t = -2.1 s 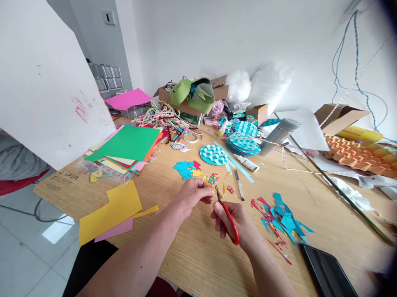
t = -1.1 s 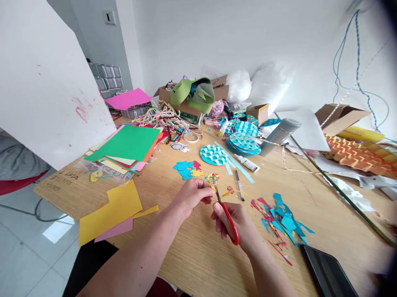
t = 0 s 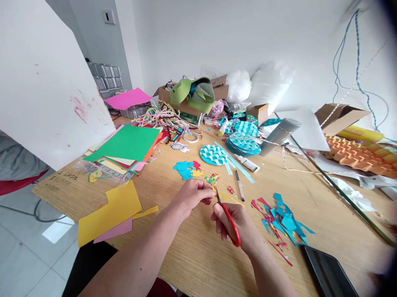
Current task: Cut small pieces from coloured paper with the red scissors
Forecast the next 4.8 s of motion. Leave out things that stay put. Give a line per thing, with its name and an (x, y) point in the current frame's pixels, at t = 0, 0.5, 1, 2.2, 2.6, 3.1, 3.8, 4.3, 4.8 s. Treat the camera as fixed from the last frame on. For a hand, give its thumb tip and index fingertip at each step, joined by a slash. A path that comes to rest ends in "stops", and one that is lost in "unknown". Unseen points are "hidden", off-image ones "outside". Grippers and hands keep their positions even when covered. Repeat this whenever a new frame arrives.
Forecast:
red scissors: (228, 216) (228, 216) (244, 205) (228, 216) (222, 216) stops
small yellow paper piece: (214, 190) (214, 190) (216, 192) (212, 182) (216, 185) (219, 187) stops
left hand: (217, 193)/(213, 195) (217, 193)/(212, 194) (220, 194)/(215, 196) (215, 184)/(211, 185) (219, 187)/(214, 189) stops
right hand: (209, 206)/(214, 222) (208, 206)/(214, 222) (242, 185)/(228, 201) (216, 199)/(210, 213) (209, 200)/(209, 217) stops

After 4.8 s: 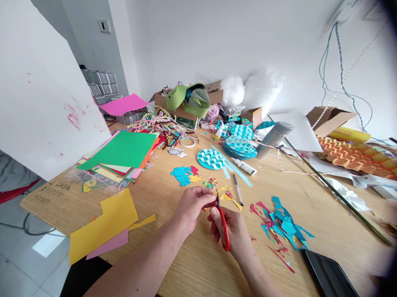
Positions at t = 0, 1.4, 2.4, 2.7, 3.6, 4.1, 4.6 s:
right hand: (209, 207)/(209, 222) (208, 208)/(210, 224) (208, 209)/(211, 226) (207, 209)/(211, 226) (208, 209)/(212, 227) stops

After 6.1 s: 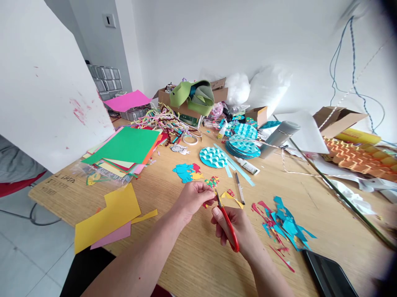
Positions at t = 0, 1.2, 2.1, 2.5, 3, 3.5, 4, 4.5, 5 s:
red scissors: (227, 221) (227, 221) (227, 221) (227, 221) (227, 221) (228, 221) (228, 221) (228, 221) (234, 239)
small yellow paper piece: (215, 193) (216, 192) (215, 192) (215, 192) (214, 192) (215, 192) (215, 191) (214, 192) (221, 206)
left hand: (217, 195)/(215, 195) (218, 195)/(215, 195) (217, 194)/(214, 195) (216, 193)/(213, 194) (216, 193)/(214, 195) (216, 193)/(214, 194) (216, 194)/(214, 195) (216, 195)/(214, 195) (224, 207)/(221, 208)
right hand: (208, 209)/(213, 224) (209, 207)/(214, 224) (207, 210)/(216, 226) (207, 211)/(215, 227) (207, 211)/(215, 227) (208, 210)/(216, 228) (208, 210)/(216, 228) (207, 210)/(215, 228) (213, 225)/(223, 247)

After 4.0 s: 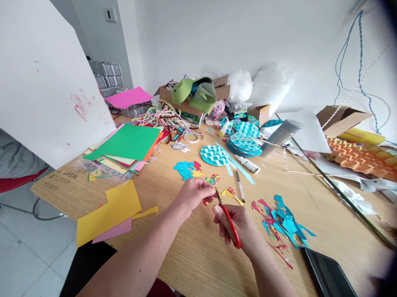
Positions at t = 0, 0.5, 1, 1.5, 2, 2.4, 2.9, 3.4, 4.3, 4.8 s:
red scissors: (228, 218) (228, 218) (234, 236) (257, 255) (289, 282) (252, 259) (268, 229) (239, 211) (252, 197) (253, 202)
small yellow paper piece: (215, 189) (215, 189) (222, 204) hidden hidden hidden hidden hidden hidden hidden
left hand: (217, 192)/(215, 192) (217, 192)/(214, 192) (225, 204)/(221, 205) (212, 201)/(211, 203) (206, 200)/(203, 203) (201, 196)/(200, 199) (201, 198)/(206, 202) (199, 198)/(204, 199) (211, 193)/(213, 188) (229, 202)/(225, 204)
right hand: (208, 207)/(216, 225) (208, 207)/(215, 225) (213, 222)/(223, 243) (236, 234)/(241, 259) (284, 251)/(264, 272) (240, 245)/(244, 248) (250, 214)/(252, 217) (230, 202)/(227, 199) (236, 191)/(236, 185) (234, 194)/(232, 190)

